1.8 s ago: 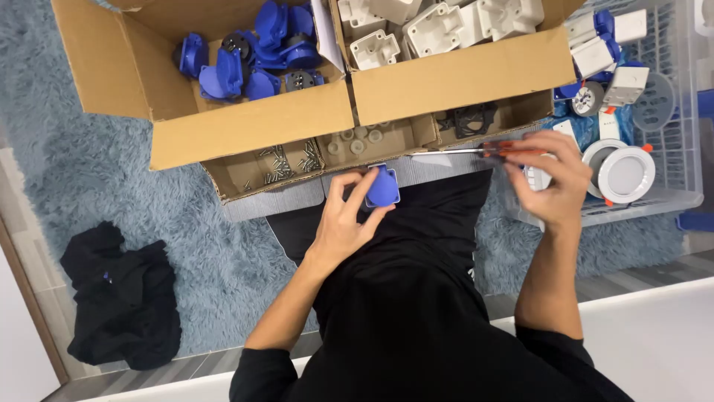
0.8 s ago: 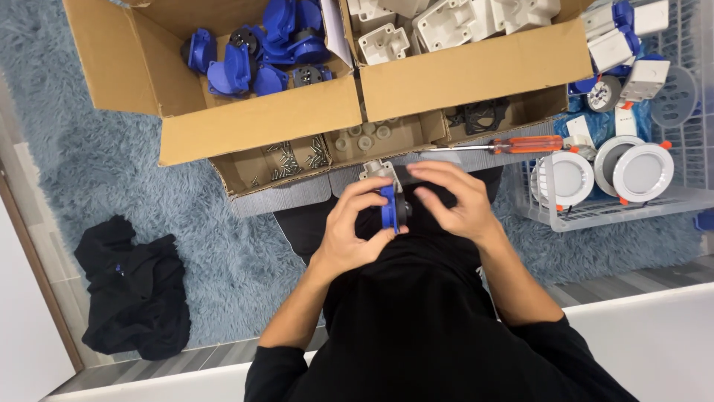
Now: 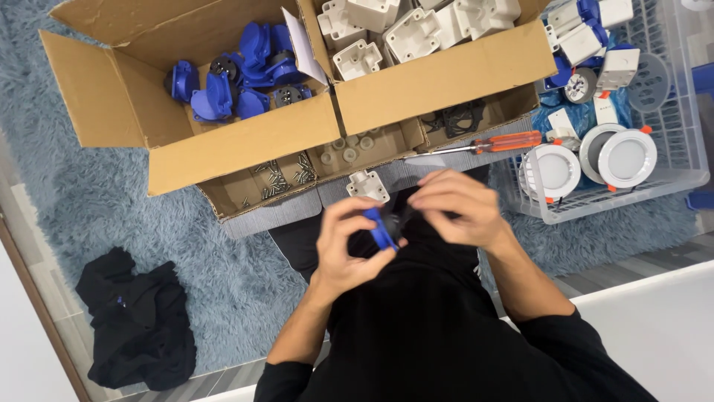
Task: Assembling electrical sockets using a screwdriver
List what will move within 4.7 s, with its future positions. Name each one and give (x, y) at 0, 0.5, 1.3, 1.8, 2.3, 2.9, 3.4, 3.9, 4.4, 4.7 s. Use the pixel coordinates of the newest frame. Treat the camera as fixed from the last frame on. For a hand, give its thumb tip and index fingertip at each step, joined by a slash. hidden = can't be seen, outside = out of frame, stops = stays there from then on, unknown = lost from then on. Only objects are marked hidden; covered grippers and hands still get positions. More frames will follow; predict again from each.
blue socket with hinged lid: (385, 229) (362, 232) (307, 209) (225, 210) (149, 102) (184, 89) (212, 127) (263, 202) (273, 168) (282, 151)
orange-handled screwdriver: (475, 147) (475, 147) (474, 151) (522, 146) (391, 75) (399, 48) (400, 102) (436, 171) (439, 150) (438, 136)
thin black rubber gasket: (406, 216) (470, 117) hidden hidden hidden hidden hidden hidden hidden hidden
left hand: (400, 242)/(374, 226) (385, 246)/(348, 229) (279, 233)/(291, 185) (179, 241)/(206, 181) (77, 113)/(137, 46) (134, 80)/(197, 41) (183, 145)/(233, 86) (240, 227)/(290, 157) (237, 163)/(286, 126) (246, 134)/(298, 111)
right hand: (416, 200)/(412, 206) (511, 124)/(518, 117) (457, 153)/(450, 153) (534, 132)/(522, 131) (387, 63)/(362, 79) (369, 30)/(353, 68) (384, 107)/(357, 108) (413, 180)/(372, 174) (431, 137)/(390, 148) (449, 118)/(386, 139)

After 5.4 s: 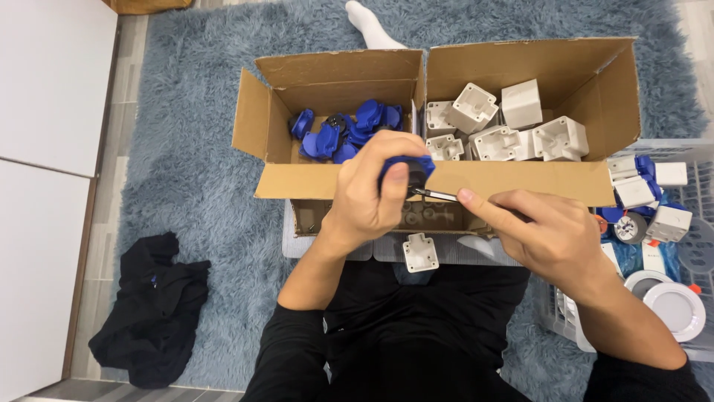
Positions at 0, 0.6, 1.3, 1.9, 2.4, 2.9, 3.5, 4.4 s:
blue socket with hinged lid: (411, 174) (406, 176) (405, 171) (386, 155) (385, 180) (408, 176) (422, 185) (421, 184)
orange-handled screwdriver: (508, 208) (506, 209) (498, 207) (502, 208) (501, 221) (486, 235) (474, 225) (463, 220)
left hand: (401, 166)/(419, 152) (391, 159)/(414, 154) (381, 156)/(414, 152) (405, 178)/(385, 136) (358, 170)/(395, 153) (382, 163)/(423, 142) (399, 161)/(448, 153) (398, 163)/(445, 155)
right hand: (519, 202)/(466, 196) (488, 204)/(457, 202) (482, 198)/(450, 195) (484, 204)/(479, 188) (480, 210)/(476, 196) (455, 217)/(460, 199) (438, 202)/(445, 179) (429, 199)/(433, 175)

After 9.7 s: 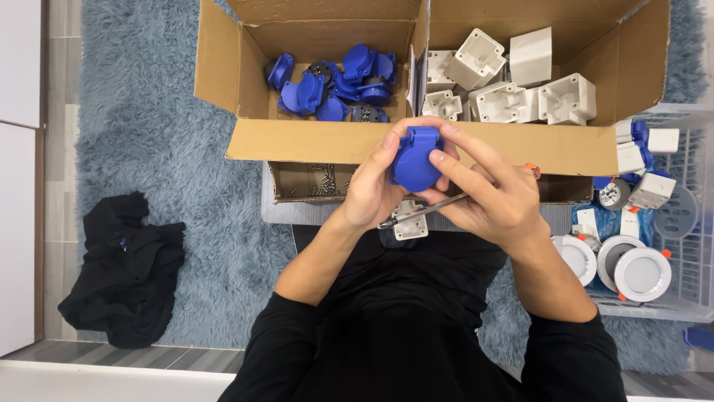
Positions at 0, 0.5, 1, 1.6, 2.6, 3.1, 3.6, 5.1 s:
blue socket with hinged lid: (417, 160) (419, 160) (419, 172) (424, 167) (430, 181) (437, 177) (438, 171) (432, 173)
orange-handled screwdriver: (460, 198) (461, 196) (511, 145) (466, 200) (492, 210) (497, 214) (513, 208) (511, 216)
left hand: (392, 135)/(444, 122) (401, 153)/(441, 125) (391, 141)/(442, 156) (394, 149)/(433, 138) (449, 198)/(448, 152) (433, 191)/(439, 150) (440, 196)/(439, 157) (430, 202)/(427, 136)
right hand: (427, 177)/(433, 149) (424, 177)/(429, 149) (498, 141)/(472, 154) (424, 198)/(439, 152) (455, 183)/(456, 150) (464, 181)/(462, 152) (467, 179)/(472, 147) (462, 185)/(467, 150)

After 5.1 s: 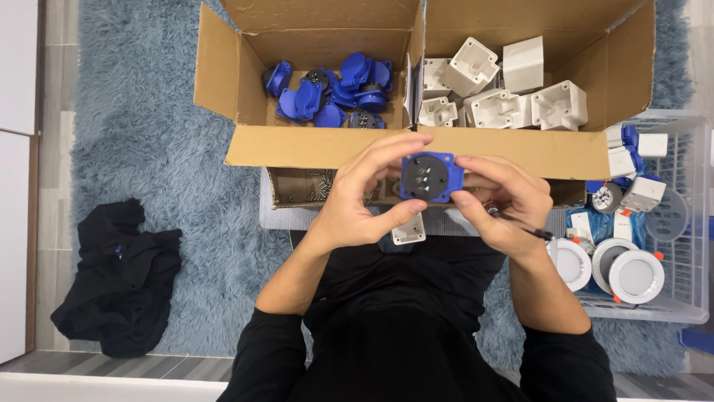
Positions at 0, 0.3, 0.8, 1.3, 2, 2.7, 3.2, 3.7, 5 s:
blue socket with hinged lid: (430, 178) (430, 179) (432, 185) (391, 159) (297, 94) (345, 110) stops
white square socket housing: (408, 229) (408, 229) (408, 229) (408, 229) (408, 229) (408, 229) (409, 221) (403, 228) (392, 226)
orange-handled screwdriver: (508, 220) (502, 221) (496, 224) (493, 230) (505, 250) (521, 228) (518, 218) stops
translucent plastic film piece: hidden hidden hidden hidden (461, 215) (461, 215) (461, 215) (442, 212) (423, 220)
left hand: (429, 206)/(425, 142) (430, 206)/(425, 150) (418, 209)/(420, 149) (405, 184)/(392, 117) (322, 109)/(308, 69) (411, 238)/(390, 216) (424, 235)/(399, 205) (409, 251)/(383, 207) (368, 228)/(378, 185)
right hand: (459, 190)/(463, 156) (461, 192)/(464, 161) (452, 190)/(457, 174) (454, 202)/(459, 176) (481, 249)/(479, 233) (500, 235)/(495, 223) (487, 223)/(487, 220) (436, 229)/(443, 214) (430, 214)/(431, 206)

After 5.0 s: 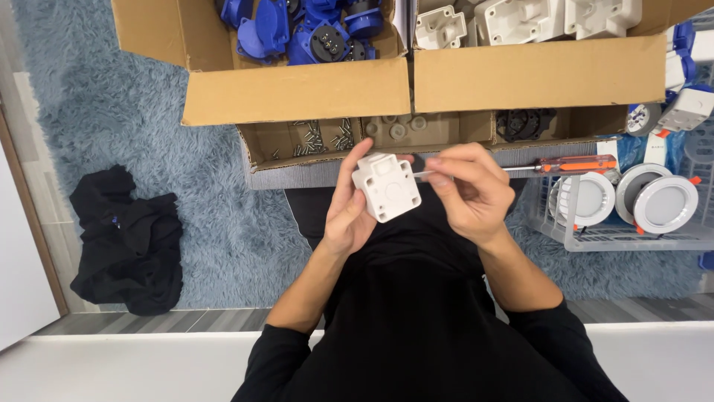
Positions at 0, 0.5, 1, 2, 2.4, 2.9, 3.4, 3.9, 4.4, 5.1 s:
white square socket housing: (386, 186) (377, 198) (375, 196) (374, 196) (374, 196) (373, 196) (374, 196) (376, 195) (373, 198) (386, 202)
translucent plastic film piece: (424, 174) (397, 189) (386, 196) (385, 196) (386, 195) (384, 196) (385, 195) (387, 194) (385, 199) hidden
left hand: (358, 191)/(368, 137) (347, 229)/(386, 156) (337, 203)/(393, 165) (336, 193)/(395, 168) (336, 193)/(397, 168) (332, 192)/(394, 167) (334, 197)/(394, 167) (336, 190)/(396, 167) (326, 198)/(395, 167) (346, 197)/(409, 174)
right hand: (431, 170)/(431, 161) (413, 184)/(411, 180) (403, 193)/(399, 188) (402, 195)/(399, 192) (405, 189)/(399, 186) (403, 195)/(399, 194) (405, 190)/(401, 187) (407, 189)/(403, 186) (403, 197)/(399, 195) (396, 189)/(392, 190)

